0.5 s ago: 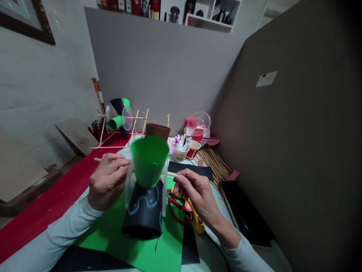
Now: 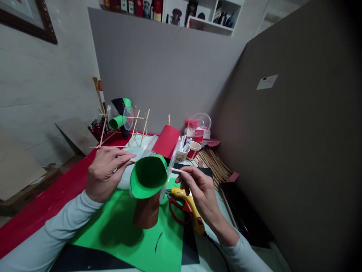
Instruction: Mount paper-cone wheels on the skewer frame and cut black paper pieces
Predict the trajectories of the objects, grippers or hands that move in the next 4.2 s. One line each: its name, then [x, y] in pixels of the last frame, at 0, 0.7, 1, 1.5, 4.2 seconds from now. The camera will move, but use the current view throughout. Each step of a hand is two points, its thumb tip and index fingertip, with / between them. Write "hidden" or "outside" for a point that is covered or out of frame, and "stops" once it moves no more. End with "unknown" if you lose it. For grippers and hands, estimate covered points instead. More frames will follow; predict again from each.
paper-cone wheel with red, green, black and brown cones: [154, 172] [161, 174] [160, 171] [153, 164] hidden
left hand: [129, 159]/[136, 158] [133, 161]/[139, 160] [135, 163]/[139, 167] [131, 161]/[136, 162] unknown
right hand: [183, 173]/[178, 178] [195, 165]/[193, 195] [192, 167]/[189, 189] [186, 171]/[183, 172] [191, 194]/[192, 176]

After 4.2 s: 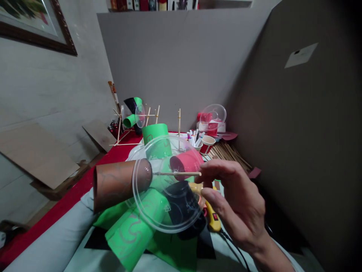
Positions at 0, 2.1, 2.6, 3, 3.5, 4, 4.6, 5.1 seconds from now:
paper-cone wheel with red, green, black and brown cones: hidden [209, 157] [204, 155] [190, 155] [215, 118] [186, 79] [173, 103] [173, 107]
right hand: [201, 189]/[201, 171] [231, 153]/[221, 145] [234, 152]/[230, 157] [225, 158]/[222, 159] [240, 113]/[240, 117] [201, 73]/[197, 77] [183, 95]/[181, 97] unknown

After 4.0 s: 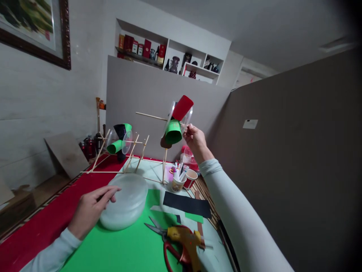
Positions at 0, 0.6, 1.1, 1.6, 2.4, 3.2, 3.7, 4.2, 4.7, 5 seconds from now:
paper-cone wheel with red, green, black and brown cones: [178, 122] [163, 135] [162, 138] [161, 140] [159, 138] [159, 149] stops
left hand: [117, 190]/[120, 189] [118, 197]/[123, 191] [120, 197]/[125, 193] [120, 200]/[124, 195] unknown
right hand: [190, 121]/[187, 123] [172, 131]/[170, 131] unknown

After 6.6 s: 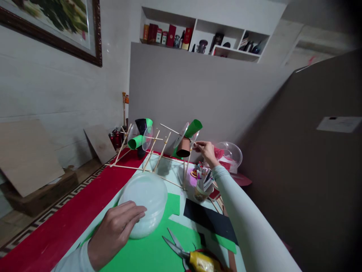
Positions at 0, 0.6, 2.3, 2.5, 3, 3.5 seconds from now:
paper-cone wheel with red, green, black and brown cones: [186, 139] [197, 115] [134, 263] outside outside [189, 246]
left hand: [139, 210]/[148, 212] [137, 212]/[144, 207] [92, 251]/[90, 255] [103, 262]/outside [111, 271]/[116, 259] outside
right hand: [194, 141]/[195, 140] [208, 123]/[205, 123] [212, 268]/[204, 267] outside outside outside

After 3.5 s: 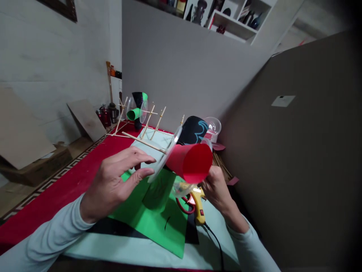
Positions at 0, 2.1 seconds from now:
paper-cone wheel with red, green, black and brown cones: [181, 161] [153, 184]
right hand: [194, 166]/[193, 178] [178, 204]/[174, 202]

